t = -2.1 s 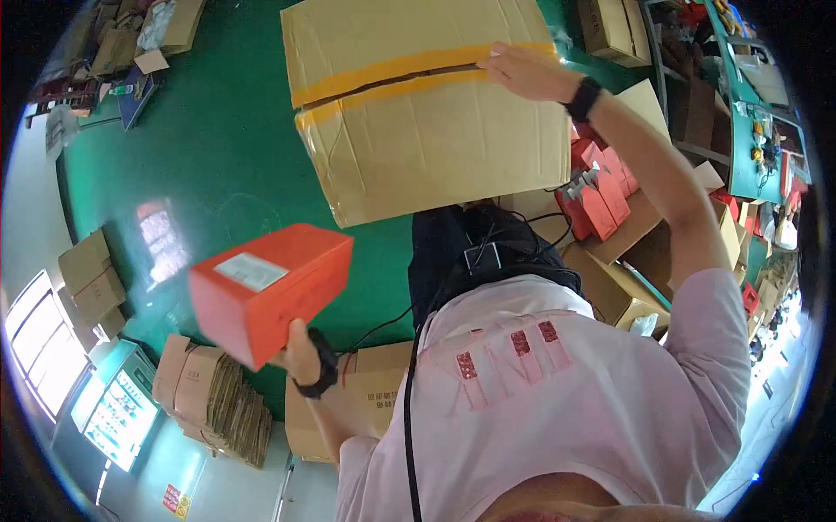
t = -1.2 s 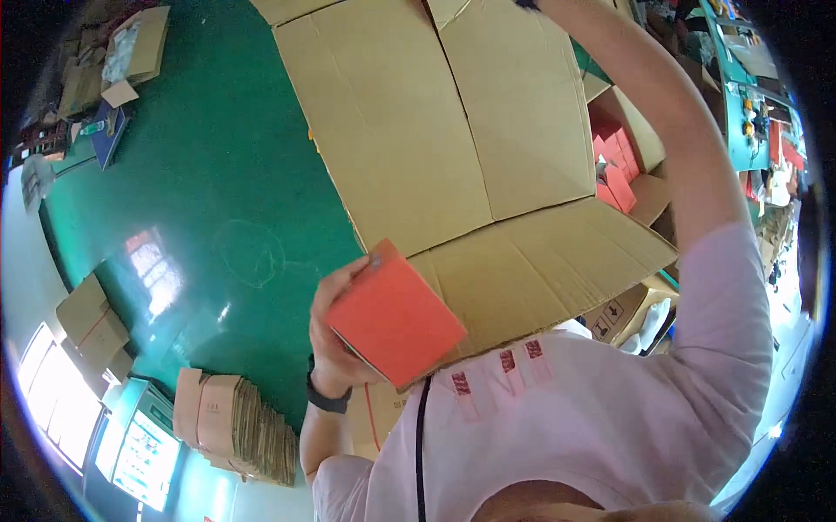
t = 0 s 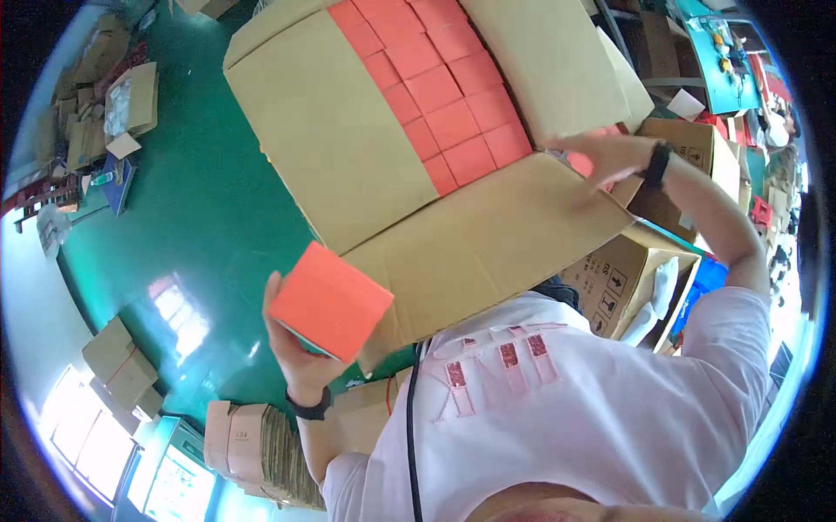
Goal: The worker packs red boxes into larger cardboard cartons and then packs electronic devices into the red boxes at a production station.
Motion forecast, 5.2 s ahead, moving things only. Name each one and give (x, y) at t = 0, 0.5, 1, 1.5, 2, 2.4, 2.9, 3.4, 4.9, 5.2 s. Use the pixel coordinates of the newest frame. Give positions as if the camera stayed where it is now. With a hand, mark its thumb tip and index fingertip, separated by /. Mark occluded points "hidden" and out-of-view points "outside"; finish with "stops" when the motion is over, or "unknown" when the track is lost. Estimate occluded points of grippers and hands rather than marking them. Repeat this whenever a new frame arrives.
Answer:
large cardboard carton: (411, 130) (411, 148) (399, 130) (402, 128) (395, 113) (400, 100) (380, 110) stops
red handheld fan box: (330, 303) (380, 356) (351, 424) (291, 364) (241, 362) (218, 360) (270, 204) (377, 116) (352, 126) (352, 126)
left hand: (358, 334)/(272, 281) (402, 384)/(336, 360) (364, 453)/(327, 445) (311, 382)/(269, 378) (266, 390)/(215, 381) (245, 390)/(204, 375) (277, 265)/(213, 163) (380, 152)/(358, 89) (390, 76)/(364, 32) (383, 80)/(357, 39)
right hand: (576, 203)/(545, 141) (550, 224)/(521, 157) (504, 175)/(496, 151) (415, 162)/(421, 149) (418, 183)/(424, 155) (379, 186)/(383, 179) (321, 180)/(314, 138) (403, 11)/outside (405, 3)/outside (354, 43)/(339, 14)

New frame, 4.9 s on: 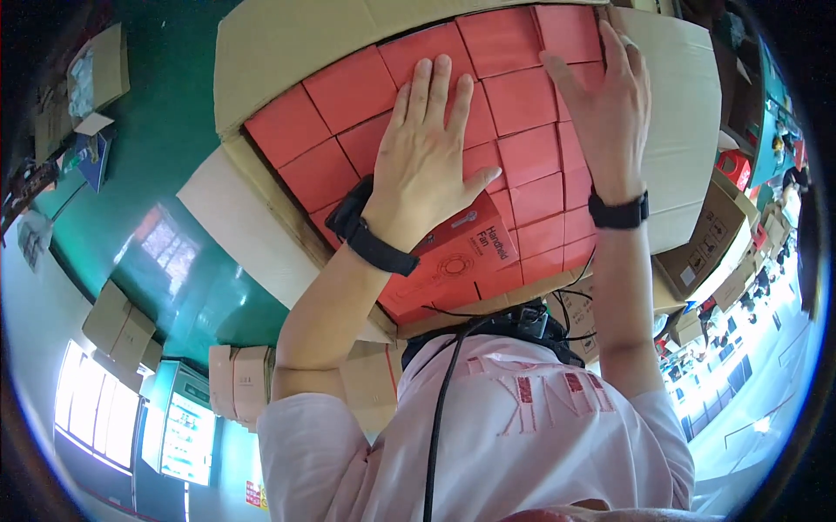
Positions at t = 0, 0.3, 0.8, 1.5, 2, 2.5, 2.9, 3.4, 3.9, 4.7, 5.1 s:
red handheld fan box: (421, 52) (421, 52) (420, 66) (474, 96) (571, 176) (581, 190) stops
red handheld fan box: (350, 89) (350, 89) (350, 89) (360, 80) (359, 85) (372, 177) (595, 119) (700, 245) (672, 280) (639, 123) (598, 112)
red handheld fan box: (285, 127) (285, 127) (285, 127) (285, 127) (285, 127) (295, 119) (303, 113) (284, 86) (290, 404) (666, 223) (667, 160)
left hand: (492, 165)/(465, 75) (486, 179)/(457, 95) (374, 184)/(337, 121) (342, 109)/(339, 51) (338, 121)/(343, 47) (340, 202)/(385, 37) (315, 136)/(254, 120) (299, 87)/(223, 85) unknown
right hand: (548, 56)/(604, 22) (453, 103)/(435, 42) (455, 60)/(423, 16) (512, 86)/(483, 17) (642, 195)/(624, 164) (395, 161)/(333, 34) (685, 108)/(654, 77) (731, 290)/(727, 265) (676, 308)/(671, 294) (637, 124)/(655, 116) (597, 118)/(604, 100)

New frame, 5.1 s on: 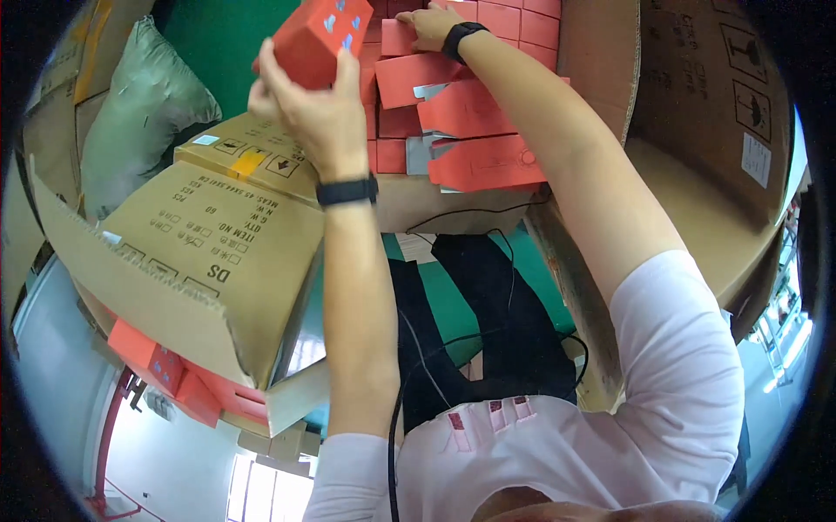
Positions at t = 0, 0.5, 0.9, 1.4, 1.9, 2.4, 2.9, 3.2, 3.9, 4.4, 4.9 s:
red handheld fan box: (146, 355) (146, 355) (146, 355) (146, 355) (157, 324) (164, 330) (155, 418) (165, 405) outside hidden hidden
red handheld fan box: (317, 39) (358, 37) (440, 15) hidden hidden hidden hidden hidden (351, 52) stops
left hand: (348, 58)/(264, 44) (380, 46)/(344, 16) (373, 72)/(342, 60) (318, 493)/(297, 454) (240, 451)/(207, 431) (213, 395)/(171, 394) (217, 425)/(179, 411) (216, 423)/(175, 414) (331, 399)/(246, 362) (331, 404)/(244, 374) (334, 414)/(231, 398)
right hand: (406, 45)/(390, 18) (416, 39)/(411, 33) outside (193, 457)/(113, 445) (163, 348)/(96, 315) (186, 368)/(116, 328) (172, 433)/(109, 439) (182, 425)/(120, 405) outside outside (481, 209)/(505, 163)

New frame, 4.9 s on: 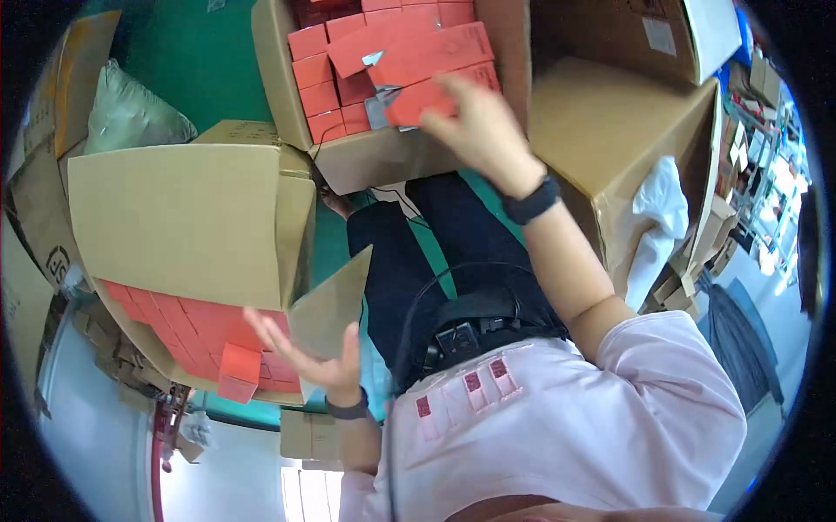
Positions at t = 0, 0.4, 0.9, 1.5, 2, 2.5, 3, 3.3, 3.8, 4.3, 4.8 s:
red handheld fan box: (438, 98) (455, 87) (437, 109) (546, 261) (305, 105) (309, 77) (320, 88) stops
red handheld fan box: hidden (475, 126) (475, 126) (475, 126) (475, 126) (431, 106) (413, 128) (452, 195) (595, 297) (636, 321) (620, 300)
clear plastic tray: hidden hidden hidden hidden hidden hidden hidden hidden (620, 306) (650, 322) (635, 303)
left hand: (351, 313)/(260, 308) (447, 124)/(422, 79) (431, 145)/(398, 107) (519, 309)/(481, 265) (327, 116)/(284, 111) (338, 93)/(276, 96) (421, 159)/(429, 158) (413, 200)/(429, 175) (545, 299)/(574, 256) (575, 298)/(636, 281) (562, 278)/(629, 257)
right hand: (427, 116)/(438, 84) (468, 240)/(476, 212) (501, 303)/(514, 281) (559, 320)/(583, 294) (482, 293)/(484, 250) (429, 129)/(455, 94) (439, 137)/(445, 100) (447, 245)/(454, 210) (621, 348)/(645, 340) (627, 298)/(641, 273) (617, 277)/(614, 253)

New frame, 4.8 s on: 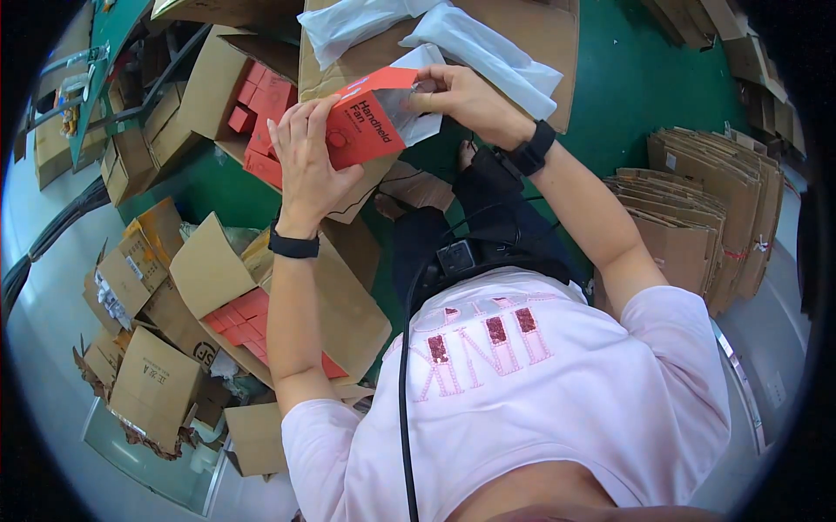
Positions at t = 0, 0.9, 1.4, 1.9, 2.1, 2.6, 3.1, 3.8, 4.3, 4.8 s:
red handheld fan box: (355, 128) (308, 104) (302, 110) (440, 73) (440, 73) (440, 73) (440, 73) (410, 71) (427, 59) outside
clear plastic tray: (408, 104) (411, 76) (401, 79) (514, 27) (514, 27) (514, 27) (514, 27) (480, 37) (492, 37) (480, 7)
fan in white wrapping: (490, 55) (490, 55) (476, 49) (593, 70) (462, 70) (541, 192) (523, 41) (470, 46) (478, 44) hidden
left hand: (351, 160)/(338, 95) (373, 118)/(366, 50) (357, 113)/(360, 55) (518, 80)/(468, 26) (500, 66)/(508, 70) (506, 187)/(522, 157) (479, 111)/(452, 7) (454, 88)/(441, 22) (449, 91)/(426, 22) (502, 65)/outside
right hand: (404, 105)/(398, 91) (465, 94)/(466, 80) (469, 56)/(485, 29) (589, 79)/(583, 53) (516, 135)/(528, 66) (545, 171)/(510, 162) (567, 69)/(535, 38) (484, 68)/(472, 37) (523, 24)/(523, 26) (547, 52)/outside

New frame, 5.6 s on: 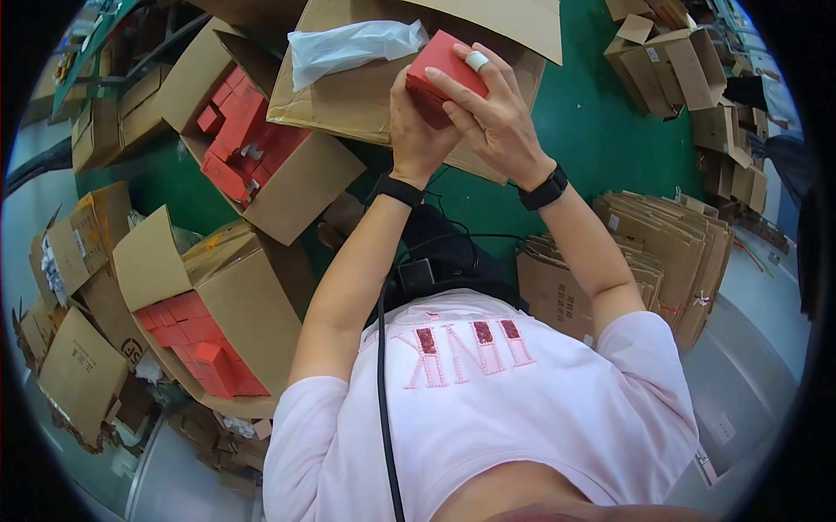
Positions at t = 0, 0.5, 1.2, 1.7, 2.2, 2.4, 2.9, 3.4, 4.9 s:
red handheld fan box: (216, 368) (216, 368) (216, 368) (225, 366) (197, 403) (192, 393) (180, 389) (188, 386) (211, 363)
red handheld fan box: (447, 78) (419, 107) (211, 360) (141, 367) (171, 352) (163, 358) (170, 341) (177, 339) (197, 347)
left hand: (473, 114)/(413, 67) (447, 139)/(388, 95) (253, 360)/(208, 373) (231, 346)/(197, 336) (191, 417)/(196, 423) (187, 400)/(192, 414) (175, 376)/(178, 405) (184, 373)/(186, 400) (204, 357)/(213, 357)
right hand: (449, 106)/(431, 75) (432, 135)/(409, 81) (209, 336)/(167, 301) (112, 352)/(101, 332) (146, 348)/(151, 340) (138, 354)/(144, 346) (153, 348)/(153, 330) (161, 345)/(159, 329) (191, 344)/(171, 336)

